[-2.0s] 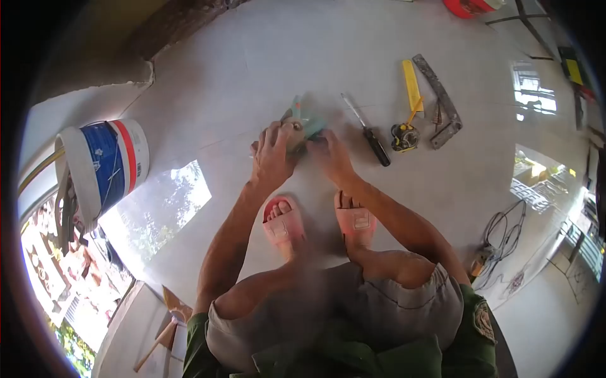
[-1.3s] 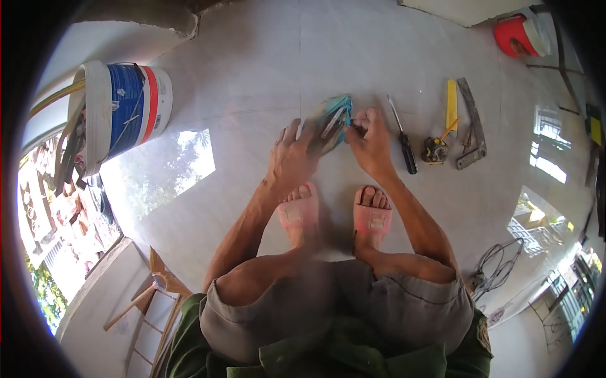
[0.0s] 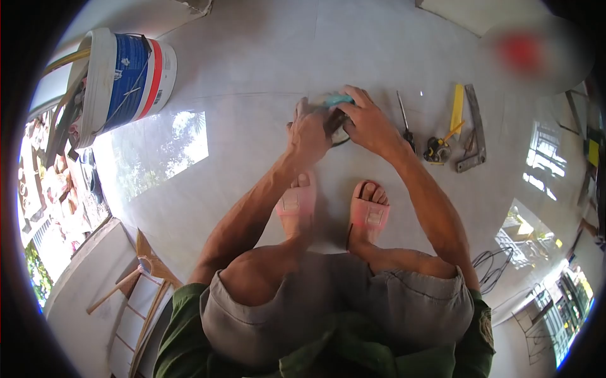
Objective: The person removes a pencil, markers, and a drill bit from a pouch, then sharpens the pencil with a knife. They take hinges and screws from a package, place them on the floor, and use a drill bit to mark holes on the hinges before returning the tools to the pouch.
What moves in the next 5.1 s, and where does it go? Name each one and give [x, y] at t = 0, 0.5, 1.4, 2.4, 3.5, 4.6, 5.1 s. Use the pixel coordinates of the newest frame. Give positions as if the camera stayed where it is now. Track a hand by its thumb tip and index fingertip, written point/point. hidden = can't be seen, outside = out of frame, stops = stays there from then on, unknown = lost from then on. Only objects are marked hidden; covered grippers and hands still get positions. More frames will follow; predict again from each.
teal zip pouch with bear print: [336, 118] [357, 155] [367, 132] [369, 133] [365, 139] stops
yellow marker with orange ends: hidden [349, 157] [299, 118] [308, 111] stops
blue-capped pen: hidden hidden hidden [317, 78] hidden [399, 169] [379, 173]
left hand: [329, 130]/[329, 115] [330, 157]/[341, 142] [348, 125]/[347, 119] [313, 91]/[311, 84] [352, 179]/[354, 171] [371, 153]/[379, 149] [355, 122]/[359, 128]
right hand: [348, 123]/[338, 107] [373, 158]/[378, 143] [392, 127]/[400, 135] [393, 124]/[396, 126] [363, 196]/[368, 186] [401, 183]/[404, 162] [382, 183]/[373, 172]

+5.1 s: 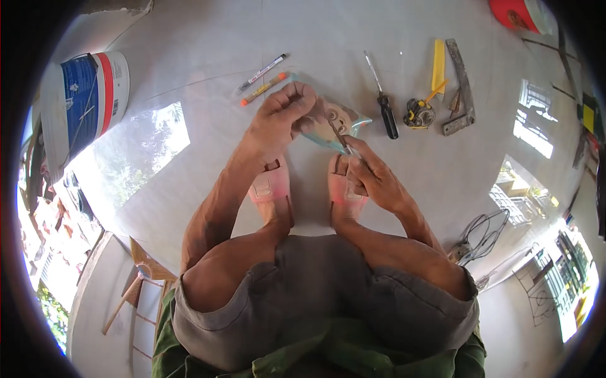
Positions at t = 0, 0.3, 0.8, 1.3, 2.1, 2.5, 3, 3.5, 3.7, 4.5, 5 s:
teal zip pouch with bear print: [329, 118] [329, 118] [329, 118] [329, 118] [329, 118] [329, 118] [329, 118] [329, 118] [329, 118] [326, 104] [341, 101]
blue-capped pen: [347, 149] [351, 157] [360, 158] [359, 153] [345, 148] [338, 146] [316, 135] [314, 153] [303, 141] [256, 70] [256, 70]
left hand: [310, 94]/[316, 101] [317, 99]/[322, 105] [342, 136]/[348, 128] [337, 122]/[346, 115] [327, 161]/[332, 146] [323, 156]/[330, 145] [304, 141]/[311, 137] [294, 151]/[298, 150] [284, 140]/[289, 140] [296, 128]/[310, 116] [322, 106]/[333, 93]
right hand: [352, 161]/[341, 149] [348, 158]/[335, 150] [361, 151]/[340, 143] [355, 155]/[343, 144] [347, 169]/[343, 155] [351, 164]/[344, 152] [321, 154]/[324, 142] [329, 167]/[335, 158] [318, 147]/[323, 161] [342, 95]/[350, 88] [349, 86]/[353, 84]

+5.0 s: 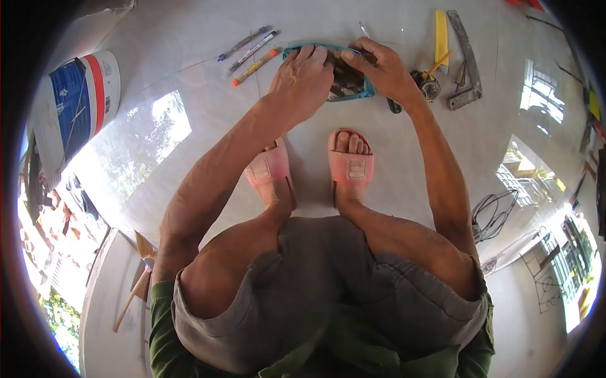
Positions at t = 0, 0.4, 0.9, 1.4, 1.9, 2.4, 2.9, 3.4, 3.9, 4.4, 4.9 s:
teal zip pouch with bear print: [336, 74] [331, 78] [326, 73] [326, 78] [327, 77] [323, 78] [319, 77] [316, 81] [320, 82] [374, 102] [386, 70]
worn brown marker with red ends: hidden hidden [281, 121] [267, 77] stops
slim silver utility knife: hidden hidden hidden hidden hidden [271, 117] [251, 119] stops
left hand: [315, 79]/[327, 65] [314, 84]/[328, 70] [263, 132]/[273, 114] [319, 91]/[332, 79] [324, 89]/[322, 85] [253, 129]/[264, 114] [326, 108]/[333, 82] [315, 110]/[320, 93] [315, 96]/[323, 80] [359, 121]/[373, 119] [338, 86]/[355, 58]
right hand: [343, 56]/[348, 55] [341, 60]/[346, 62] [350, 47]/[344, 60] [347, 51]/[341, 63] [348, 56]/[341, 49] [349, 55]/[341, 57] [344, 61]/[337, 59] [345, 55]/[336, 51] [344, 71]/[341, 47] [398, 50]/[348, 66] [413, 47]/[374, 33]

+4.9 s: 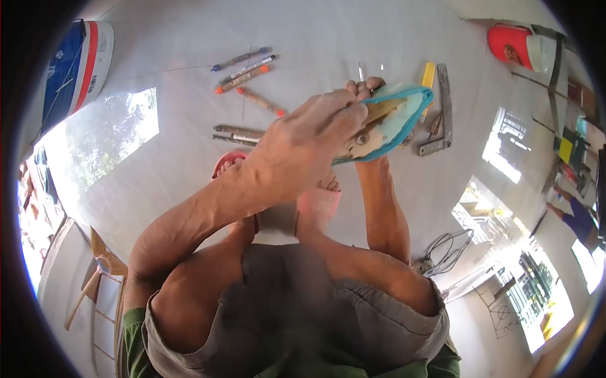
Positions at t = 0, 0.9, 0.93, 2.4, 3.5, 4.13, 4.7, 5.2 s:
teal zip pouch with bear print: [379, 123] [361, 111] [353, 111] [355, 113] [389, 122] [372, 130] [363, 124] [361, 120]
small green blister package: hidden [272, 74] [245, 64] hidden [211, 114] stops
flat gray metal blade: hidden [359, 97] [358, 97] [248, 62] [309, 76] stops
left hand: [334, 131]/[358, 110] [289, 110]/[292, 80] [267, 99]/[267, 73] [260, 75]/[262, 65] [352, 133]/[368, 109] [316, 141]/[338, 124] [323, 147]/[334, 113] [308, 140]/[332, 103]
right hand: [404, 102]/[373, 83] [415, 105]/[360, 73] [417, 104]/[363, 74] [406, 109]/[366, 84] [433, 135]/[391, 98] [420, 121]/[367, 88] [397, 112]/[363, 92] [393, 115]/[356, 92]

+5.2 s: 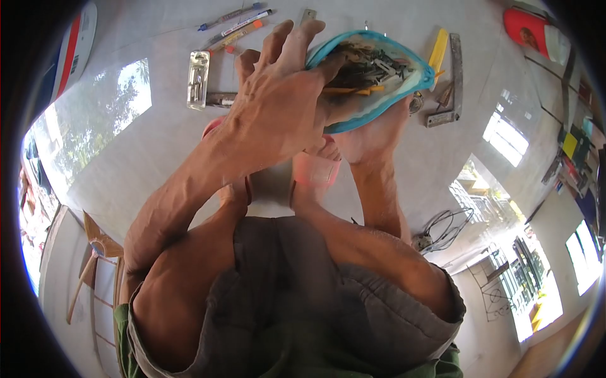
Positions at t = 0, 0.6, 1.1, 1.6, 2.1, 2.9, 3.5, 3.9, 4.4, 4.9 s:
teal zip pouch with bear print: [367, 79] [366, 102] [363, 107] [348, 99] [347, 101] [381, 101] [318, 61] [324, 62] stops
worn brown marker with red ends: [234, 51] [234, 51] [234, 51] [234, 51] [234, 51] [234, 51] [234, 51] [229, 46] [200, 67] [218, 108]
left hand: [306, 98]/[336, 56] [311, 119]/[334, 98] [291, 129]/[321, 121] [275, 105]/[296, 95] [292, 103]/[324, 79] [335, 124]/[360, 95] [228, 88]/[231, 70] [201, 72]/[200, 45] [241, 80]/[245, 74] [238, 102]/[222, 121]
right hand: [407, 75]/[363, 47] [421, 97]/[364, 55] [420, 98]/[365, 63] [402, 82]/[347, 58] [393, 85]/[341, 66] [418, 88]/[383, 70] [332, 72]/[354, 57] [262, 74]/[257, 56] [250, 105]/[249, 97] [304, 183]/[286, 140]

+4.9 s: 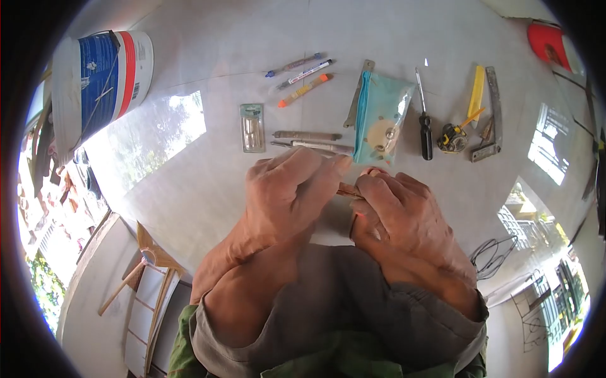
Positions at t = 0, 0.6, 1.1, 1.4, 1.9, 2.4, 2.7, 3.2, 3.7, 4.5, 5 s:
worn brown marker with red ends: [350, 191] [395, 177] [411, 174] [422, 185] [417, 160] [409, 160] [400, 161] [392, 163] [388, 155] [419, 182] [418, 174]
left hand: [332, 163]/[318, 176] [330, 142]/[344, 128] [371, 162]/[384, 152] [388, 161]/[395, 157] [368, 119]/[373, 121] [368, 119]/[373, 116] [368, 124]/[373, 112] [375, 133]/[379, 116] [367, 120]/[365, 100] [394, 146]/[410, 119] [397, 148]/[405, 118]
right hand: [377, 223]/[366, 192] [399, 197]/[402, 183] [416, 188]/[421, 173] [419, 187]/[426, 172] [429, 177]/[427, 165] [416, 175]/[406, 158] [411, 177]/[398, 161] [395, 178]/[384, 161] [393, 174]/[385, 153] [425, 163]/[412, 162] [420, 167]/[414, 158]

